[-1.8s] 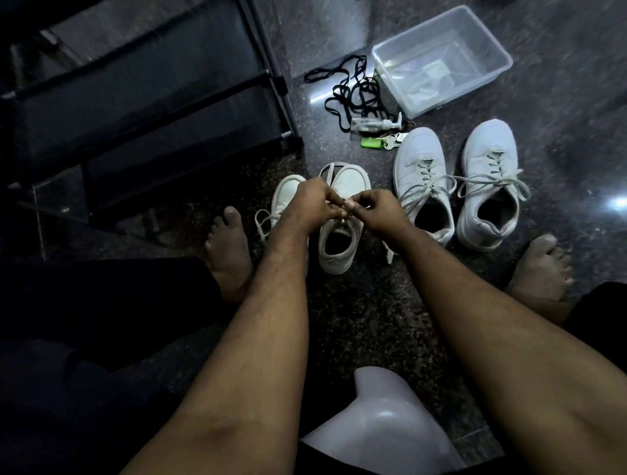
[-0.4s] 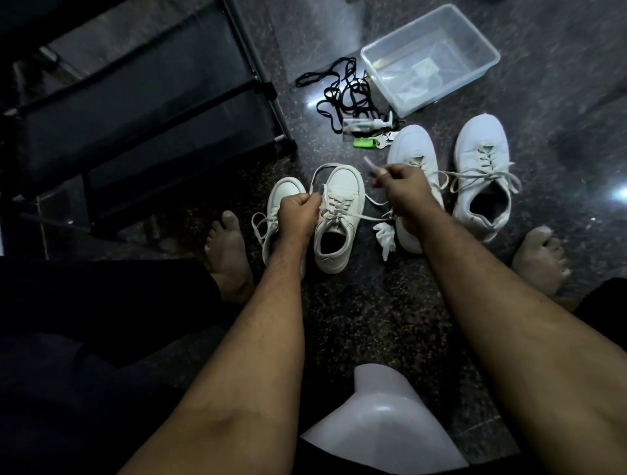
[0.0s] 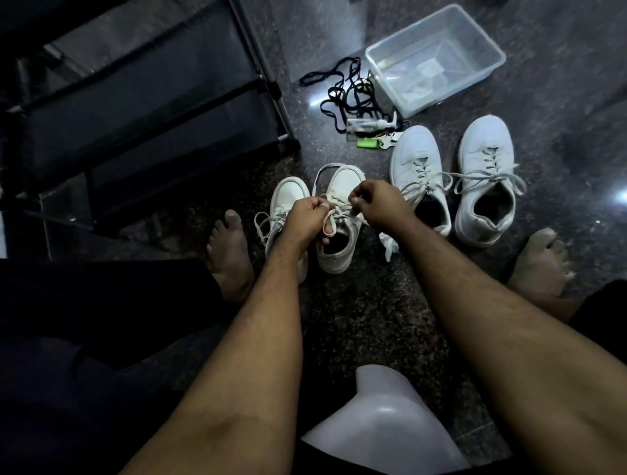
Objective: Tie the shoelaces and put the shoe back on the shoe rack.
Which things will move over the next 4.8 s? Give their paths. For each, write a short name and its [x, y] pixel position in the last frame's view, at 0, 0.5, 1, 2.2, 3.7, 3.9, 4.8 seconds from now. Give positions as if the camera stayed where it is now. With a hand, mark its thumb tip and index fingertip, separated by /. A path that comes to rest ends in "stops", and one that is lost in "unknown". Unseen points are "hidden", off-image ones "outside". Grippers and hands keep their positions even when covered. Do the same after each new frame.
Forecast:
small cream sneaker: [340, 218] [341, 219] [340, 220] [343, 220] [372, 198] stops
small cream sneaker: [283, 215] [283, 215] [283, 215] [283, 215] [280, 239] [285, 247] [299, 269]
left hand: [323, 206]/[332, 211] [333, 210]/[335, 209] [337, 206]/[332, 212] [295, 212]/[293, 222] [301, 227]/[291, 226] [297, 235]/[296, 233] [256, 252]/[262, 244]
right hand: [354, 199]/[353, 203] [350, 206]/[350, 205] [335, 211]/[344, 213] [378, 220]/[383, 211] [313, 226]/[316, 214] [319, 222]/[322, 219] [329, 219]/[326, 220]

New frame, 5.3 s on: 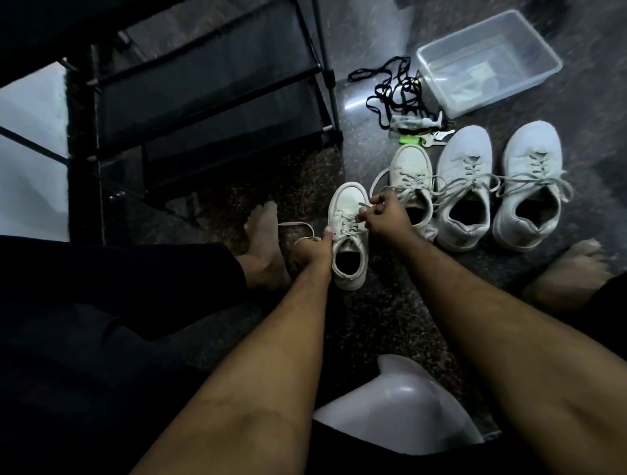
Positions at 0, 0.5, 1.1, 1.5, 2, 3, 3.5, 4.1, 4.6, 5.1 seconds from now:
small cream sneaker: [349, 235] [350, 237] [358, 240] [358, 243] [360, 246] [355, 234] [350, 225] stops
left hand: [331, 224]/[315, 244] [359, 219]/[346, 230] [339, 212]/[345, 214] [351, 216]/[358, 220] [357, 227]/[357, 239] [355, 214]/[348, 218] [354, 217]/[349, 212] [324, 216]/[327, 222] [331, 215]/[330, 220] [335, 227]/[333, 227]
right hand: [361, 209]/[371, 204] [360, 213]/[356, 212] [373, 195]/[367, 202] [361, 218]/[362, 229] [345, 196]/[352, 207] [362, 221]/[360, 218] [355, 208]/[356, 216] [390, 176]/[396, 189] [407, 171]/[401, 169] [363, 183]/[359, 188]

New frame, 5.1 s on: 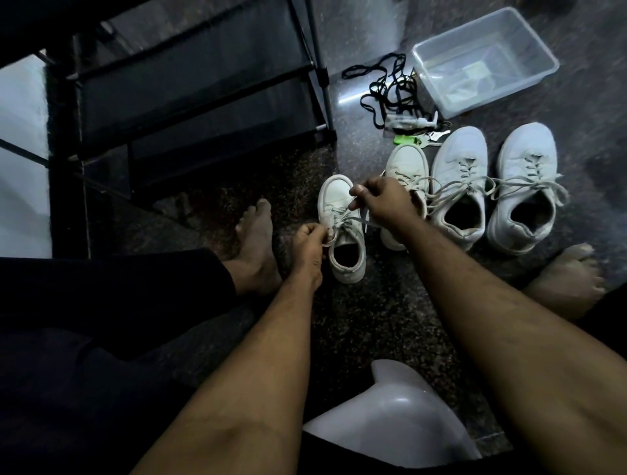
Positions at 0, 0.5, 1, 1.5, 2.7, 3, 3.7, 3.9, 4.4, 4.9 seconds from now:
left hand: [328, 231]/[326, 231] [338, 229]/[339, 224] [341, 227]/[341, 226] [333, 228]/[336, 225] [335, 228]/[336, 225] [335, 228]/[336, 224] [339, 226]/[335, 230] [339, 228]/[338, 229] [312, 230]/[316, 228] [289, 226]/[296, 225]
right hand: [357, 187]/[353, 191] [350, 207]/[348, 196] [364, 212]/[349, 200] [354, 210]/[349, 202] [350, 227]/[340, 220] [356, 225]/[342, 221] [346, 222]/[346, 220] [349, 220]/[344, 219] [353, 224]/[355, 213] [357, 224]/[356, 214]

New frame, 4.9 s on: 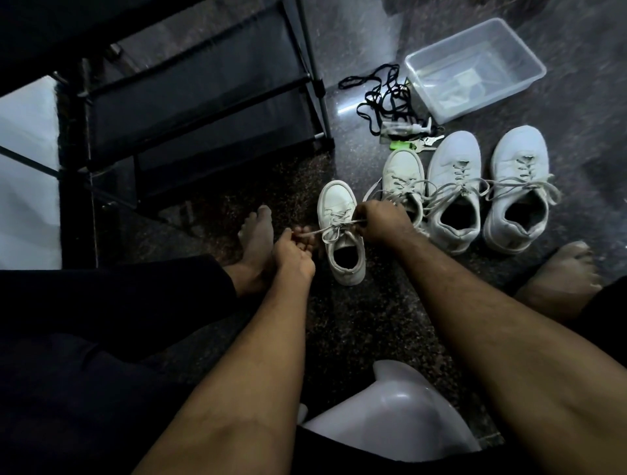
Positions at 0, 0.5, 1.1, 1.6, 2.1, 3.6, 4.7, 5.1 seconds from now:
small cream sneaker: [404, 192] [404, 192] [404, 192] [404, 192] [404, 192] [412, 206] [432, 191] [438, 184]
small cream sneaker: [341, 232] [342, 233] [341, 231] [341, 231] [342, 231] [351, 192] [355, 199] [355, 199]
left hand: [290, 231]/[296, 229] [339, 234]/[329, 237] [330, 235]/[330, 242] [324, 235]/[324, 238] [349, 230]/[332, 231] [361, 213]/[364, 203] [399, 211]/[394, 193] [410, 213]/[409, 206]
right hand: [355, 226]/[354, 217] [353, 224]/[352, 218] [361, 223]/[364, 217] [375, 218]/[380, 210] [355, 228]/[371, 221] [418, 227]/[429, 220] [485, 220]/[493, 209] [469, 212]/[488, 224]

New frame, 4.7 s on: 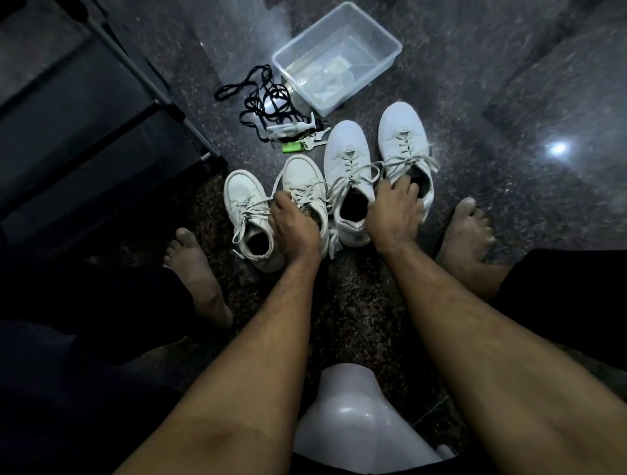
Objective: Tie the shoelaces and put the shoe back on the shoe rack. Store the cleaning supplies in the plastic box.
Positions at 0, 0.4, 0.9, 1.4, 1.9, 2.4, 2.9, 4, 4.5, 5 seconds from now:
small cream sneaker: [307, 199] [307, 192] [304, 197] [301, 200] [261, 168] outside hidden hidden hidden hidden
small cream sneaker: [251, 218] [251, 218] [249, 212] [249, 210] [214, 191] outside hidden hidden hidden hidden
large white sneaker: [350, 182] [350, 182] [349, 180] [351, 180] [326, 122] [185, 14] hidden outside outside outside
large white sneaker: [406, 162] [406, 161] [404, 161] [406, 162] [394, 100] outside hidden outside hidden hidden
left hand: [300, 217]/[289, 201] [310, 217]/[306, 211] [306, 223]/[284, 218] [284, 221]/[276, 220] [244, 194]/[240, 192] outside unknown
right hand: [379, 205]/[384, 192] [365, 200]/[387, 206] [376, 202]/[383, 195] [380, 201]/[385, 200] [358, 148]/[369, 150] outside unknown

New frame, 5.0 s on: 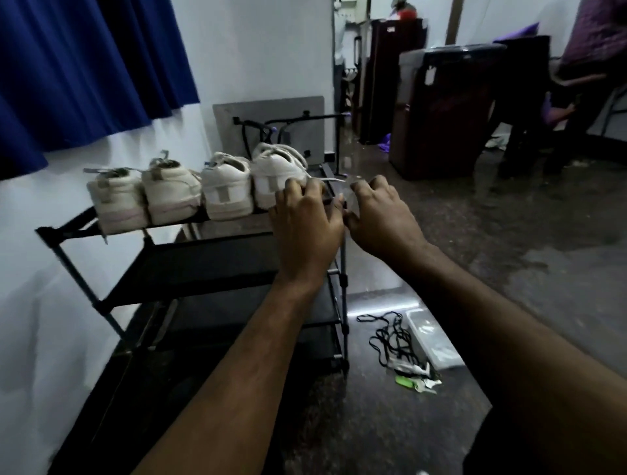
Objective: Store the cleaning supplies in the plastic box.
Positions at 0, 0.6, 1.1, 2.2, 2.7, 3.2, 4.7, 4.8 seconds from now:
clear plastic box: [434, 338] [434, 338] [434, 338] [503, 389] [496, 398] [498, 401] [491, 419] [491, 419]
small clear tub of wipes: [443, 346] [443, 346] [443, 346] [443, 346] [469, 434] [481, 421] [499, 410] [499, 410]
crumpled white tissue: outside outside outside outside outside outside [416, 472] [413, 450]
left hand: [337, 198]/[320, 194] [438, 255]/[424, 250] [440, 335]/[429, 325] [458, 413]/[461, 399] [451, 415]/[447, 410] [451, 419]/[447, 412] [409, 418]/[409, 430] [405, 406]/[411, 422]
right hand: [344, 209]/[356, 189] [451, 274]/[467, 260] [466, 358]/[456, 343] [471, 428]/[471, 421] [475, 423]/[478, 414] [503, 419]/[501, 418] [415, 460]/[414, 445] [415, 438]/[416, 425]

